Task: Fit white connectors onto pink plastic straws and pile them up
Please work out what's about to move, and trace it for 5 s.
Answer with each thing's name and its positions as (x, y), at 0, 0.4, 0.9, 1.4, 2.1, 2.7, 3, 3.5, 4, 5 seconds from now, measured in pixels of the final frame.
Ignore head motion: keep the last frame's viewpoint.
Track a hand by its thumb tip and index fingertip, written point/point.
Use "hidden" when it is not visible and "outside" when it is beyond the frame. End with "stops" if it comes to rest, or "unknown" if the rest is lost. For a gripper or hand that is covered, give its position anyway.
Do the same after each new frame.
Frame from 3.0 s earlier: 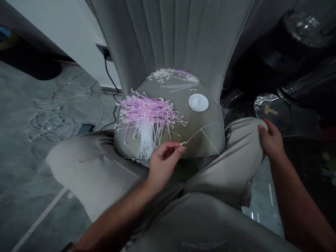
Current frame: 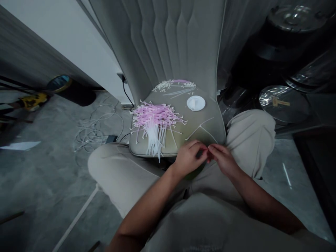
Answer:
translucent T-shaped straw assembly: (201, 126) (201, 126) (210, 134) (204, 131) (202, 127) (203, 126) (202, 128) stops
left hand: (206, 151)/(207, 152) (212, 147)/(213, 147) (213, 119)/(207, 116) (205, 117)/(206, 115) (204, 112)/(206, 115) (204, 112)/(205, 111) (203, 112)/(204, 115) stops
right hand: (208, 147)/(206, 152) (215, 140)/(213, 151) (224, 105)/(225, 116) (214, 103)/(215, 114) (208, 102)/(210, 113) (208, 101)/(209, 113) (207, 103)/(207, 114) (206, 104)/(208, 114) (206, 105)/(207, 114) (205, 107)/(207, 115)

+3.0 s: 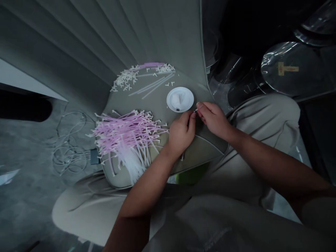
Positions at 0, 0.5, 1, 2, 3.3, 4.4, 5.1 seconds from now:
right hand: (197, 103)/(200, 116) (197, 104)/(201, 117) (196, 104)/(200, 117) (195, 107)/(200, 118) (193, 108)/(200, 117) (193, 108)/(199, 117) (195, 105)/(200, 117)

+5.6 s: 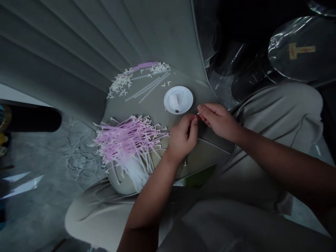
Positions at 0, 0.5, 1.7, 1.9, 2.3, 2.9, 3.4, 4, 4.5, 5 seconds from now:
translucent T-shaped straw assembly: (199, 139) (196, 136) stops
small white connector: (198, 114) (192, 120) (191, 118) stops
left hand: (196, 121)/(199, 119) (189, 122)/(194, 128) (188, 122)/(192, 129) (188, 121)/(192, 128) stops
right hand: (198, 105)/(204, 120) (192, 115)/(198, 126) (189, 111)/(197, 126) stops

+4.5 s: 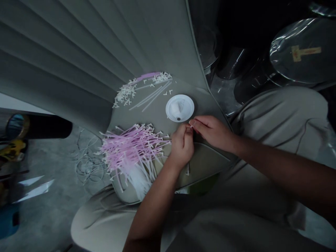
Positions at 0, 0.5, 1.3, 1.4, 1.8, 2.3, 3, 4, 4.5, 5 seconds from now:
small white connector: (191, 126) (191, 126) (193, 125) (193, 125) (193, 124) (197, 124) (196, 124) (196, 122) (196, 122) (198, 126)
left hand: (189, 128)/(193, 136) (190, 127)/(192, 136) (194, 130)/(194, 133) (194, 130)/(195, 132) (192, 128)/(192, 125) (196, 127)/(196, 124) (194, 128)/(194, 128) (195, 127)/(195, 124) (194, 127)/(194, 125) (195, 130)/(198, 128)
right hand: (189, 122)/(197, 132) (189, 122)/(197, 132) (192, 124)/(202, 132) (193, 123)/(203, 132) (193, 119)/(201, 129) (196, 116)/(205, 129) (194, 118)/(204, 130) (195, 115)/(204, 128) (197, 120)/(203, 130) (198, 123)/(205, 132)

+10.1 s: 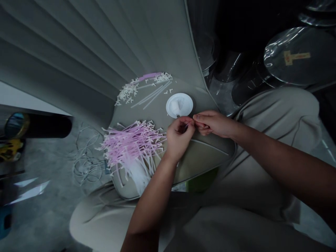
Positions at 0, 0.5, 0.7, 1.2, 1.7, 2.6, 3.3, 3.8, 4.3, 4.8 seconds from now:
translucent T-shaped straw assembly: (192, 139) (194, 141) (195, 140) (190, 144) (189, 149) (184, 154) (105, 189) (66, 178) hidden hidden
small white connector: (194, 120) (196, 116) (197, 115) (197, 114) (197, 116) hidden hidden hidden hidden hidden
left hand: (194, 121)/(193, 121) (195, 123)/(195, 116) (195, 123)/(195, 113) (181, 128)/(181, 117) (178, 166)/(174, 157) (172, 168)/(173, 160) (110, 194)/(111, 179) (76, 199)/(105, 172) (94, 189)/(109, 183) (102, 190)/(110, 178)
right hand: (192, 116)/(204, 125) (195, 106)/(200, 123) (201, 101)/(202, 111) (208, 97)/(209, 112) (200, 120)/(196, 117) (193, 140)/(193, 139) (131, 163)/(129, 162) (99, 174)/(97, 169) (103, 197)/(108, 182) (124, 192)/(121, 177)

